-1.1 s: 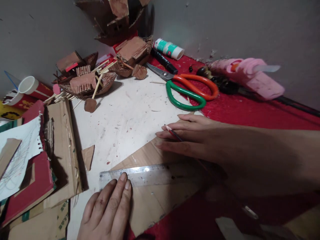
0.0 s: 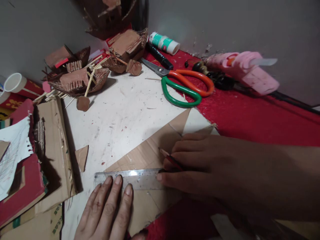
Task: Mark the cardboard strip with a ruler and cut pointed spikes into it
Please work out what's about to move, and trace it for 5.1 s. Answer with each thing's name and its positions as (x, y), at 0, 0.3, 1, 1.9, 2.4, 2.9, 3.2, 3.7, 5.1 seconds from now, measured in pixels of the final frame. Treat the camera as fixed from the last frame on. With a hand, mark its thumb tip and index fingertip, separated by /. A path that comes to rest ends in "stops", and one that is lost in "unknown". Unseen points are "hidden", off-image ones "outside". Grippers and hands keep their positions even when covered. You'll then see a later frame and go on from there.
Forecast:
left hand: (133, 221)/(130, 189) (134, 223)/(129, 188) (137, 224)/(131, 190) (135, 219)/(131, 187) (137, 219)/(130, 187) (137, 223)/(130, 187) (136, 226)/(130, 189) (135, 229)/(129, 189) (136, 225)/(129, 189)

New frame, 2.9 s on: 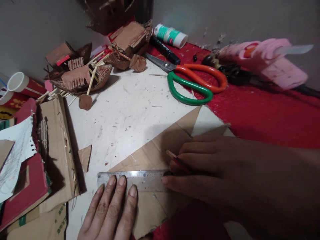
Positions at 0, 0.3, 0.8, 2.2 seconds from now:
right hand: (191, 189)/(164, 187) (186, 183)/(163, 183) (186, 184)/(161, 183) unknown

